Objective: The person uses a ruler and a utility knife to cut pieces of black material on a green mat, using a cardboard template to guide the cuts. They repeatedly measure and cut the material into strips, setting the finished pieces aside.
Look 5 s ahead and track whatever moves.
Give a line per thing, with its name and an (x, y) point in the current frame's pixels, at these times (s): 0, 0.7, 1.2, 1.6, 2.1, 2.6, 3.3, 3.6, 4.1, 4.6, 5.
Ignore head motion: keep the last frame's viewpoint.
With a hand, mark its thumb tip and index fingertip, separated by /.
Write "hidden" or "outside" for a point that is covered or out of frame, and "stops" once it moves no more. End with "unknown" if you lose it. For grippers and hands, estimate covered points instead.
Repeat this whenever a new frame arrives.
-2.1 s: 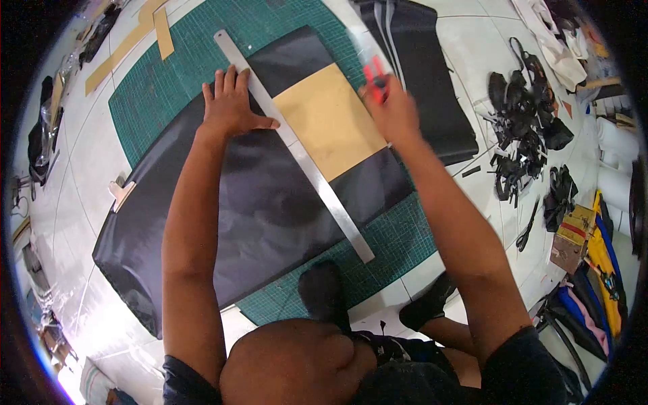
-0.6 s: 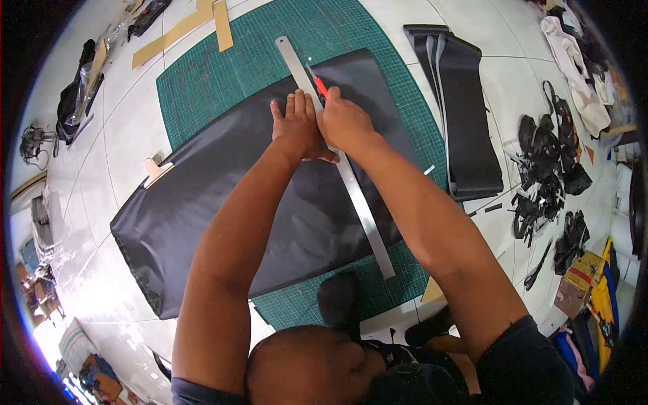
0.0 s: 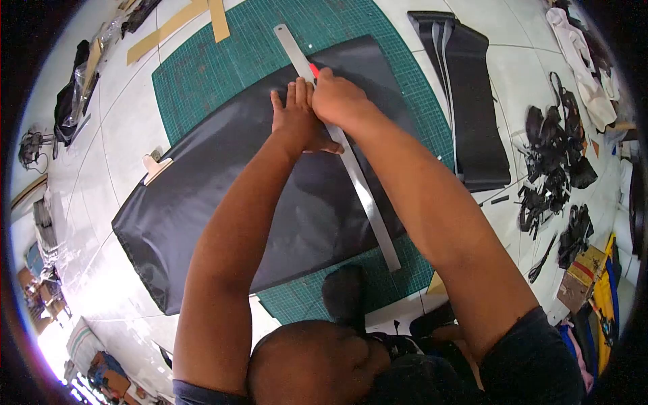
long steel ruler: (342, 146) (342, 147) (346, 156) (351, 159) (351, 158) (351, 158) (351, 158) (345, 145) (318, 179) (307, 175) (306, 177)
red utility knife: (315, 71) (386, 216) (433, 259) (446, 229) (445, 224) (517, 216) (452, 224) (393, 238) (400, 250) (407, 238) (406, 237)
large black material sheet: (268, 182) (268, 182) (268, 182) (268, 182) (268, 182) (268, 182) (268, 182) (268, 182) (268, 182) (285, 208) (272, 201)
black material strip: hidden hidden (386, 145) (385, 142) (380, 142) (489, 114) (480, 118) stops
left hand: (338, 151)/(310, 81) (339, 156)/(308, 82) (335, 154)/(307, 83) (335, 64)/(315, 41) (331, 54)/(321, 46) outside (320, 96)/(296, 73) (323, 97)/(297, 70) (292, 94)/(274, 75) (292, 92)/(276, 73) (289, 72)/(281, 61)
right hand: (317, 88)/(327, 82) (390, 246)/(398, 232) (428, 286)/(436, 280) (423, 220)/(435, 222) (422, 215)/(436, 213) (501, 197)/(509, 196) (423, 231)/(438, 231) (383, 258)/(398, 246) (369, 262)/(383, 252) (378, 237)/(389, 236) (375, 239)/(390, 239)

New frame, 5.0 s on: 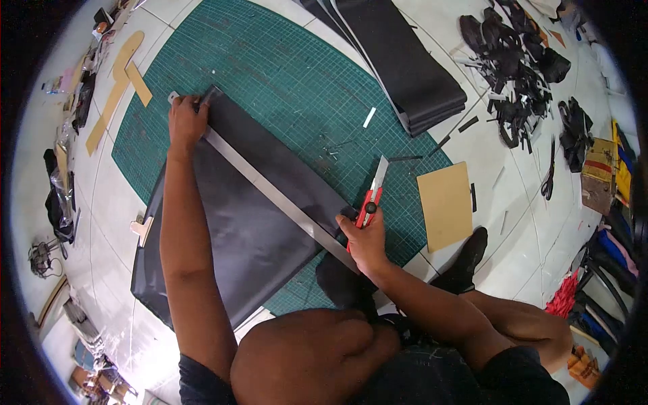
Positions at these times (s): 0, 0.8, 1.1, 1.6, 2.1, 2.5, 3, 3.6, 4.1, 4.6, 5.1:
long steel ruler: (263, 184) (299, 119) (284, 132) (281, 152) (276, 155) (272, 153) (265, 140) (265, 132) (268, 134) (277, 141) (291, 149)
red utility knife: (371, 202) (419, 168) (368, 207) (465, 173) (507, 173) (397, 21) (270, 17) (272, 22) (268, 25) (297, 5) (430, 135)
rectangular cardboard template: (446, 206) (446, 206) (446, 206) (440, 209) (458, 211) (344, 100) (255, 81) (260, 82) (260, 80) (278, 69) (402, 189)
large black material sheet: (241, 218) (261, 184) (256, 189) stops
metal bulldog clip: (141, 229) (151, 191) stops
left hand: (205, 103)/(196, 97) (260, 68)/(234, 54) (253, 89)/(225, 72) (242, 106)/(213, 88) (243, 120)/(204, 97) (244, 137)/(204, 99) (249, 136)/(206, 97) (252, 131)/(209, 92) stops
right hand: (339, 217)/(356, 211) (386, 187)/(410, 173) (365, 223)/(375, 209) (439, 189)/(466, 176) (483, 189)/(492, 182) (373, 45)/(378, 40) (262, 43)/(270, 37) (264, 48)/(271, 41) (263, 48)/(271, 44) (283, 30)/(283, 26) (416, 155)/(416, 149)

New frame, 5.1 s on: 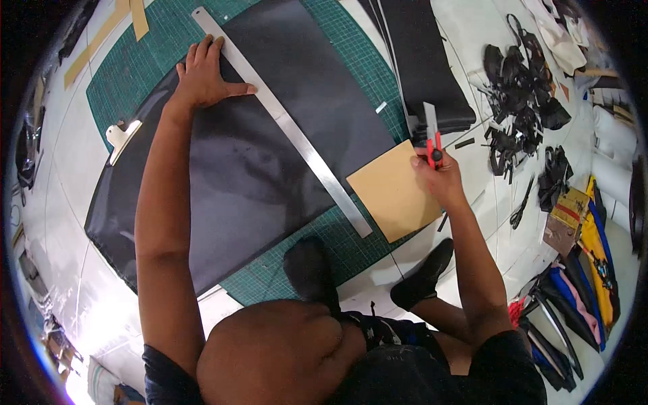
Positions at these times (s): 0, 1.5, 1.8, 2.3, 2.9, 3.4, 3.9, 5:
long steel ruler: (286, 122) (286, 127) (283, 124) (279, 121) (272, 115) (271, 112) (278, 118) (285, 127)
red utility knife: (433, 145) (413, 152) (413, 152) (474, 159) (256, 48) (230, 39) (268, 87) (407, 178)
rectangular cardboard template: (397, 190) (386, 200) (387, 200) (428, 206) stops
left hand: (249, 91)/(219, 36) (247, 95)/(219, 37) (248, 96)/(217, 37) (254, 97)/(225, 60) (259, 116)/(223, 53) stops
right hand: (415, 160)/(415, 154) (398, 165)/(401, 157) (398, 166)/(401, 157) (451, 164)/(458, 161) (265, 73)/(277, 63) (235, 57)/(248, 48) (280, 114)/(290, 102) (382, 170)/(393, 174)

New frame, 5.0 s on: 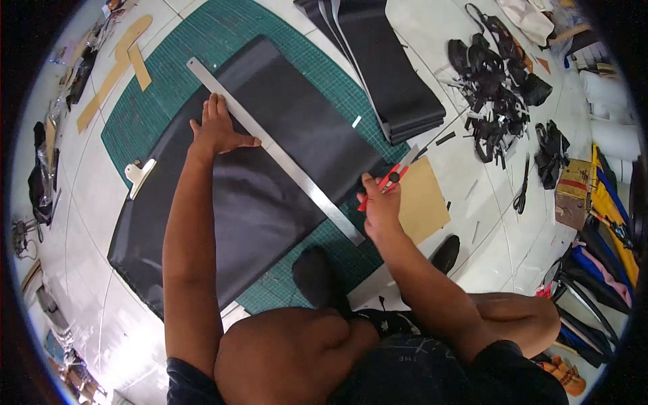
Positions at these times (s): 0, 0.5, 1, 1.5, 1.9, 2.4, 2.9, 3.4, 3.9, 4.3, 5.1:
long steel ruler: (275, 152) (274, 148) (274, 145) (274, 145) (274, 145) (262, 136) (237, 168) (240, 169) (243, 172) (270, 132) (245, 142)
red utility knife: (390, 179) (386, 177) (406, 175) (450, 129) (441, 145) (340, 210) (331, 223) (345, 201) (348, 197) (380, 162) (334, 219)
large black material sheet: (231, 202) (231, 202) (231, 202) (231, 202) (231, 202) (231, 202) (231, 202) (217, 205) (218, 201) (236, 174) (226, 181)
metal bulldog clip: (139, 175) (139, 175) (139, 175) (139, 175) (139, 175) (139, 175) (139, 175) (139, 175) (138, 174) (152, 143) (153, 142)
black material strip: (304, 122) (302, 118) (309, 122) (380, 65) stops
left hand: (254, 149)/(217, 96) (237, 87)/(216, 73) (247, 54)/(241, 48) (319, 6)/outside (222, 93)/(199, 82) (228, 101)/(199, 90) (201, 113)/(186, 99) (204, 96)/(196, 85) (201, 91)/(196, 86) (225, 53)/(216, 52) (226, 113)/(199, 92)
right hand: (365, 176)/(376, 178) (356, 173)/(373, 174) (373, 176)/(394, 169) (421, 120)/(435, 119) (411, 141)/(423, 149) (341, 229)/(350, 212) (313, 246)/(324, 230) (315, 209)/(331, 204) (317, 205)/(334, 200) (345, 173)/(364, 171) (334, 230)/(341, 215)

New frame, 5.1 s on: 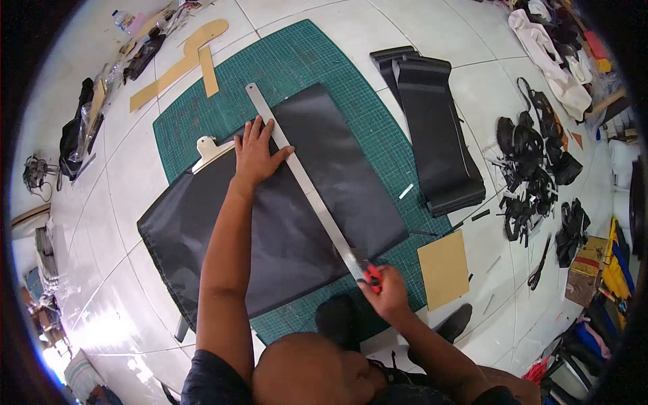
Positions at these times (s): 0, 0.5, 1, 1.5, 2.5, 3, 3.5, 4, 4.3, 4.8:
long steel ruler: (307, 185) (303, 194) (302, 191) (298, 186) (296, 183) (300, 181) (301, 181) (311, 193) stops
red utility knife: (370, 273) (461, 255) (490, 232) (360, 84) (333, 86) (336, 88) (337, 87) (427, 208) (422, 228) (418, 226)
rectangular cardboard template: (444, 269) (438, 272) (439, 249) (318, 129) (304, 130) (308, 130) (308, 129) (384, 247) (386, 262) (389, 261)
left hand: (291, 149)/(269, 121) (286, 154)/(266, 121) (291, 148)/(264, 121) (284, 148)/(263, 122) (280, 172)/(261, 125) (285, 169)/(263, 124) (286, 171)/(263, 123) (288, 174)/(265, 122) unknown
right hand: (367, 284)/(377, 271) (440, 272)/(463, 258) (472, 243)/(480, 231) (343, 106)/(353, 101) (322, 107)/(329, 104) (328, 108)/(335, 103) (327, 107)/(336, 105) (411, 228)/(417, 220) (408, 242)/(413, 233) (409, 242)/(415, 234)

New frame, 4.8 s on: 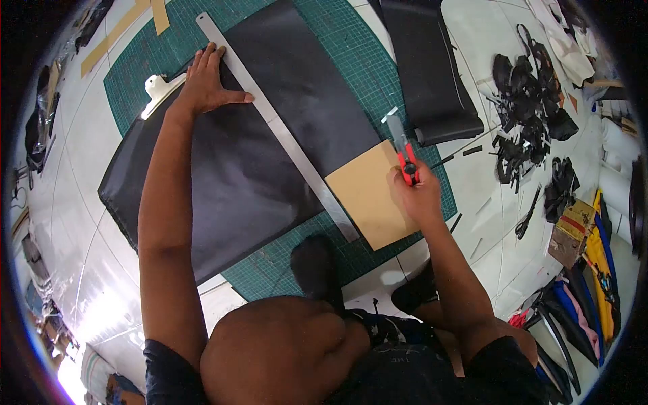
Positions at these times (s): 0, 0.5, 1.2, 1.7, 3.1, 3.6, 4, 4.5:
long steel ruler: (277, 126) (277, 126) (275, 126) (274, 123) (268, 117) (269, 121) (270, 120) (275, 125)
red utility knife: (405, 156) (401, 160) (399, 160) (411, 167) (230, 47) (250, 74) (328, 192) (398, 200)
rectangular cardboard template: (372, 195) (369, 199) (368, 201) (380, 203) (418, 199) stops
left hand: (247, 101)/(219, 46) (246, 100)/(219, 47) (247, 102)/(219, 47) (246, 102)/(218, 48) (264, 134)/(234, 70) (265, 131)/(230, 69) (265, 132)/(230, 68) (264, 117)/(228, 71)
right hand: (395, 174)/(400, 165) (389, 175)/(393, 167) (387, 177)/(393, 169) (396, 181)/(404, 166) (232, 65)/(247, 56) (258, 100)/(268, 87) (334, 223)/(342, 209) (384, 220)/(390, 217)

